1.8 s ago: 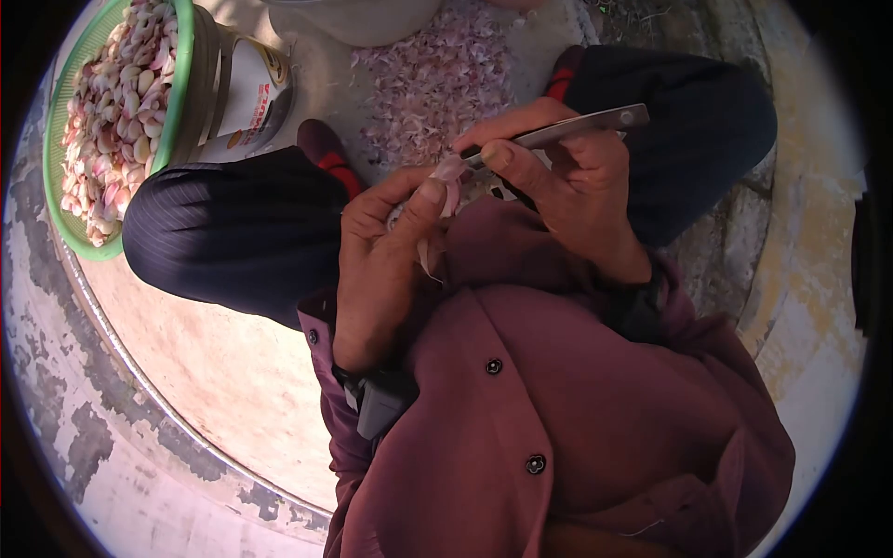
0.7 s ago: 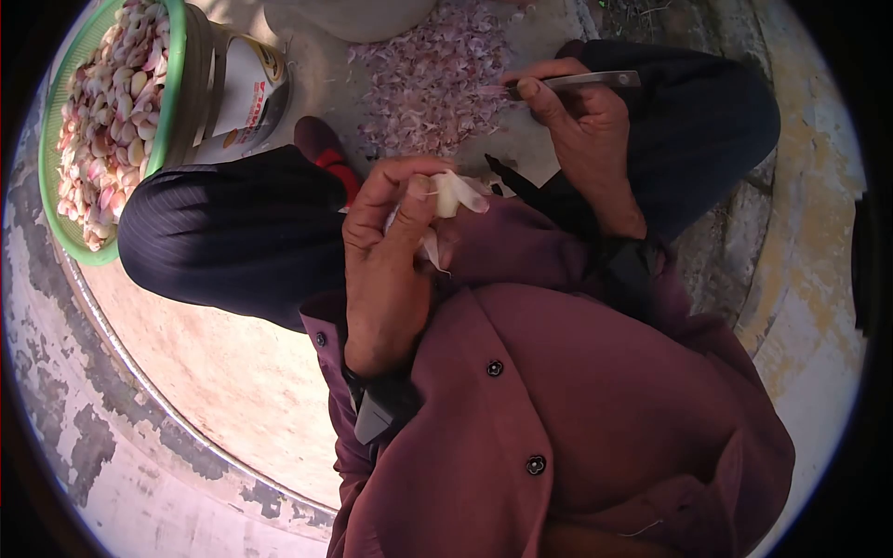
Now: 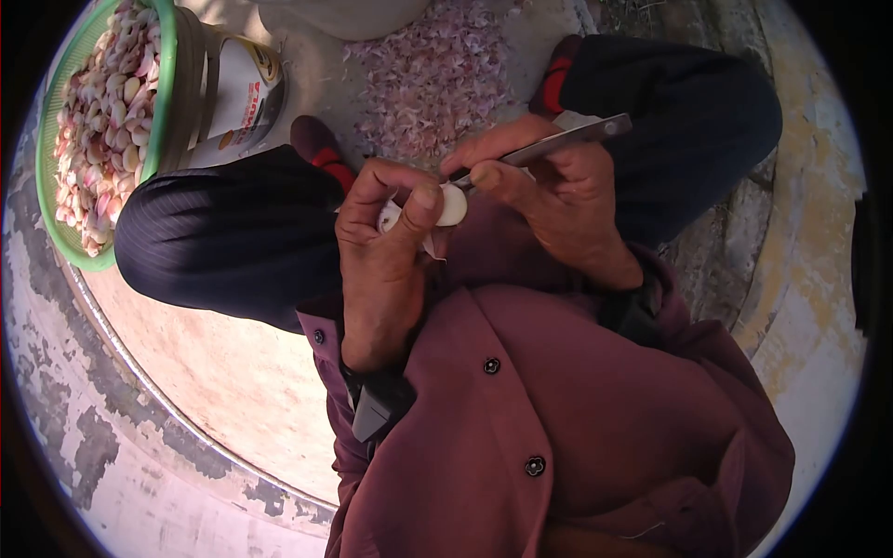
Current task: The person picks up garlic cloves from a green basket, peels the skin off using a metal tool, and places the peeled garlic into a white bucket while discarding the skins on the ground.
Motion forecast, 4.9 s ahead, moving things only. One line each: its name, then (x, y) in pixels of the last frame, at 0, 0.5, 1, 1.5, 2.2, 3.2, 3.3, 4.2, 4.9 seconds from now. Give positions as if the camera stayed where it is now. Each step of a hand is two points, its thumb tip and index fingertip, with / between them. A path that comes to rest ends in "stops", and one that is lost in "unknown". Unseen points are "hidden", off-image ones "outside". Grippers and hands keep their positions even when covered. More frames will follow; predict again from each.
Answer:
metal peeling tweezers: (541, 146) (539, 145) (566, 107) (546, 103) (498, 152) (511, 125) (501, 133) (496, 159) (544, 111)
garlic clove: (446, 205) (427, 187) (311, 132) hidden hidden hidden hidden hidden hidden
garlic clove with brown spot: (391, 219) (401, 214) (326, 95) outside (404, 172) (419, 195) (414, 198) (455, 226) (432, 203)
garlic clove with pointed tip: (431, 246) (383, 223) (328, 197) outside (418, 229) hidden hidden hidden hidden
left hand: (425, 185)/(425, 193) (444, 187)/(440, 175) (265, 127)/(309, 96) outside (344, 143)/(430, 162) (413, 217)/(353, 141) (412, 209)/(357, 141) (485, 257)/(414, 190) (414, 192)/(425, 173)
right hand: (485, 177)/(475, 164) (478, 177)/(467, 157) (536, 110)/(517, 105) (505, 117)/(496, 112) (445, 179)/(428, 151) (492, 128)/(449, 138) (489, 125)/(449, 140) (502, 145)/(471, 169) (488, 130)/(477, 120)

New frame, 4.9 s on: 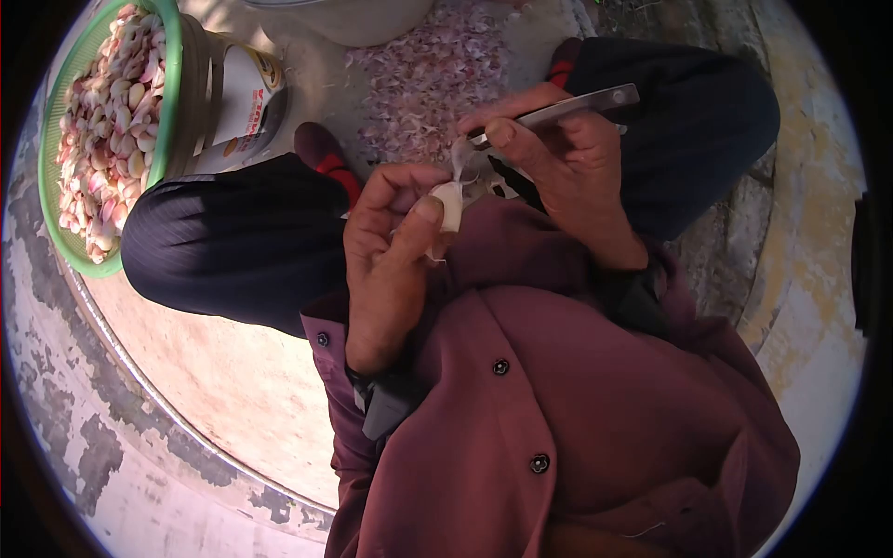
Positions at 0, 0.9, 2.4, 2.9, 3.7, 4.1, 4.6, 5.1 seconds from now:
metal peeling tweezers: (553, 114) (535, 148) (534, 148) (534, 150) (548, 106) (547, 99) (536, 122) (546, 128)
garlic clove with brown spot: (445, 206) (431, 184) (448, 202) (440, 187) hidden hidden hidden hidden
garlic clove with pointed tip: hidden hidden hidden hidden outside (375, 123) (407, 176) (431, 187)
left hand: (428, 195)/(437, 177) (413, 185)/(411, 164) (426, 187)/(442, 180) (450, 182)/(442, 169) unknown
right hand: (499, 134)/(488, 124) (482, 179)/(466, 156) (481, 177)/(470, 159) (481, 178)/(469, 159) (511, 119)/(498, 115) (505, 117)/(490, 97) (472, 180)/(452, 139) (501, 162)/(477, 155)

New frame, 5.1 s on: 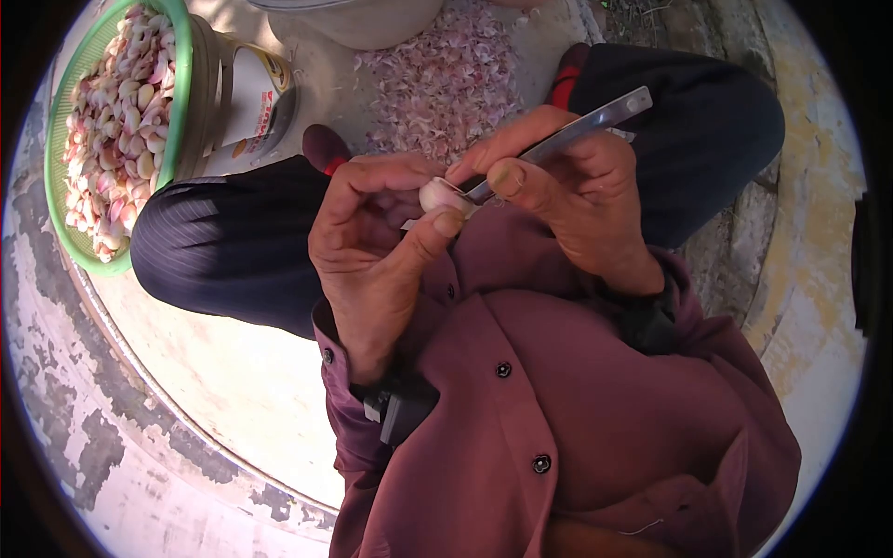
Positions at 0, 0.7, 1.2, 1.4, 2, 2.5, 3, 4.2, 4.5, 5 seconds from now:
metal peeling tweezers: (555, 144) (573, 92) (544, 162) (541, 147) (542, 166) (542, 152) (574, 90) (485, 117) (484, 120) (517, 105)
garlic clove with pointed tip: (442, 198) (445, 195) (438, 187) (449, 199) (445, 193) (462, 203) (386, 155) hidden hidden hidden
left hand: (453, 216)/(413, 175) (437, 198)/(437, 173) (427, 189)/(419, 172) (434, 203)/(427, 180) (417, 182)/(424, 169) (447, 195)/(448, 179) (391, 147)/(410, 113) (86, 151)/(85, 141) (34, 227)/(45, 204) (78, 143)/(135, 135)
right hand: (511, 176)/(488, 168) (532, 97)/(512, 91) (488, 200)/(477, 171) (512, 175)/(488, 165) (501, 206)/(479, 165) (488, 174)/(481, 159) (537, 89)/(526, 86) (465, 129)/(461, 129) (466, 130)/(463, 132) (474, 131)/(465, 127)

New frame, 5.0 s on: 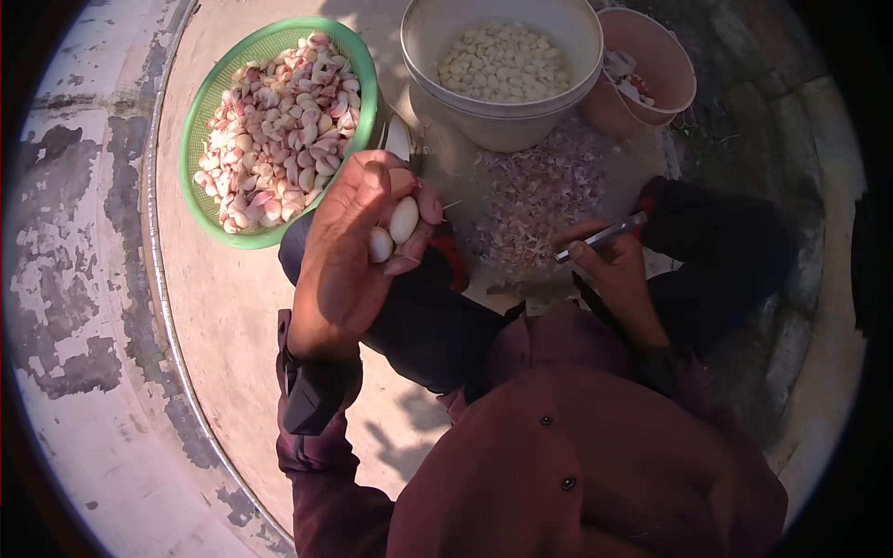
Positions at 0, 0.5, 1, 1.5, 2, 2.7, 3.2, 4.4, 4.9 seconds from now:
metal peeling tweezers: (603, 236) (622, 298) (625, 258) (628, 243) (626, 274) (621, 261) (626, 271) (638, 243) (609, 238)
garlic clove: (400, 181) (553, 269) (559, 284) (547, 264) (557, 282) (552, 279) (557, 278) hidden hidden
garlic clove: (403, 219) (551, 306) (555, 316) hidden hidden hidden (538, 314) hidden (506, 234)
left hand: (366, 158)/(404, 180) (538, 236)/(554, 269) (547, 253)/(564, 280) (561, 281)/(554, 249) (555, 295)/(561, 260) (556, 283)/(549, 270) (552, 274)/(548, 268) (498, 10)/(459, 14) (510, 239)/(515, 219)
right hand: (572, 249)/(566, 244) (569, 306)/(579, 271) (611, 262)/(593, 264) (609, 246)/(594, 242) (586, 288)/(582, 268) (601, 266)/(585, 266) (599, 277)/(588, 265) (616, 242)/(607, 238) (591, 244)/(586, 245)

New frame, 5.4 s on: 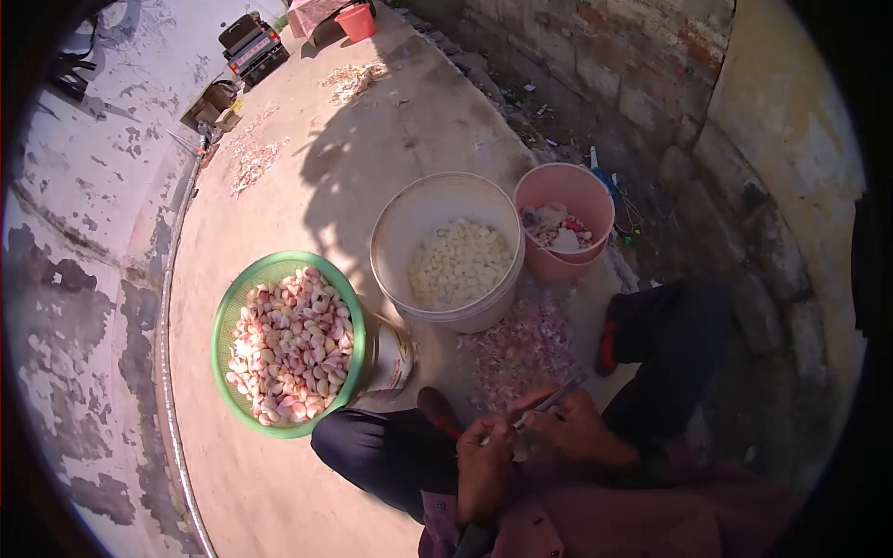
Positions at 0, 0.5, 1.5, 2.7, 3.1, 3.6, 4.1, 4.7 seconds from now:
metal peeling tweezers: (547, 402) (563, 404) (554, 413) (554, 405) (564, 405) (557, 405) (542, 420) (559, 400)
garlic clove: (490, 420) (510, 434) (511, 437) (513, 432) (512, 432) (518, 435) (510, 422) hidden
left hand: (505, 421)/(511, 426) (522, 438)/(512, 425) (511, 438)/(515, 430) (509, 432)/(508, 427) (504, 432)/(506, 426) (506, 436)/(514, 425) (500, 417)/(508, 414) (450, 346)/(445, 320)
right hand: (527, 417)/(522, 411) (539, 414)/(532, 410) (534, 428)/(529, 424) (538, 422)/(530, 422) (547, 414)/(539, 409) (554, 404)/(541, 408) (536, 428)/(528, 435) (552, 406)/(544, 415)

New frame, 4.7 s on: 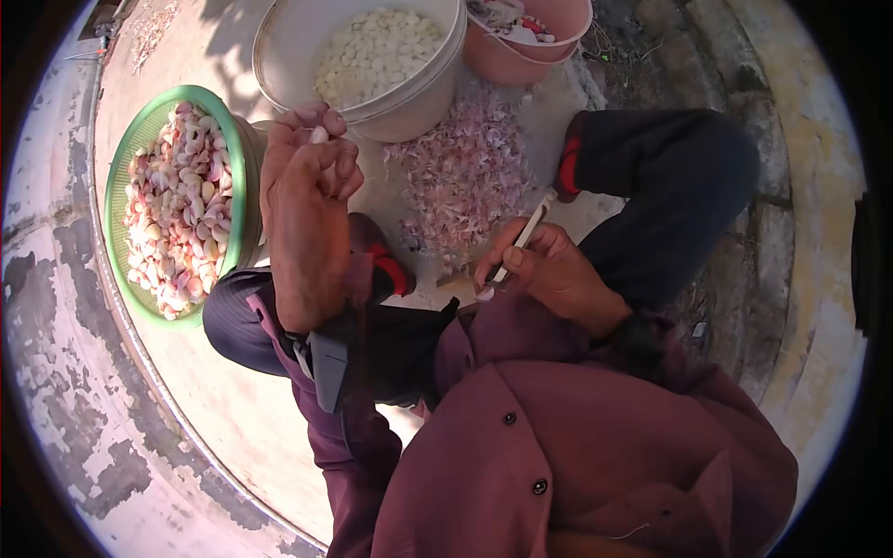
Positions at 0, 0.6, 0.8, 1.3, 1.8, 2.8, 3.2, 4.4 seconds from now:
metal peeling tweezers: (522, 240) (501, 240) (501, 243) (514, 237) (501, 239) (506, 256) (508, 240) (496, 251)
small garlic clove: (318, 135) (432, 269) (438, 272) (454, 271) (458, 266) (443, 281) (446, 282) (425, 268)
left hand: (333, 154)/(324, 113) (438, 278)/(437, 248) (443, 287)/(439, 253) (451, 285)/(446, 251) (455, 278)/(450, 252) (439, 287)/(432, 274) (449, 295)/(435, 279) (415, 254)/(434, 256)
right hand: (511, 249)/(499, 261) (469, 265)/(458, 253) (470, 265)/(458, 253) (495, 244)/(476, 243) (500, 236)/(483, 239) (470, 280)/(461, 266) (483, 252)/(471, 251) (477, 266)/(469, 265)

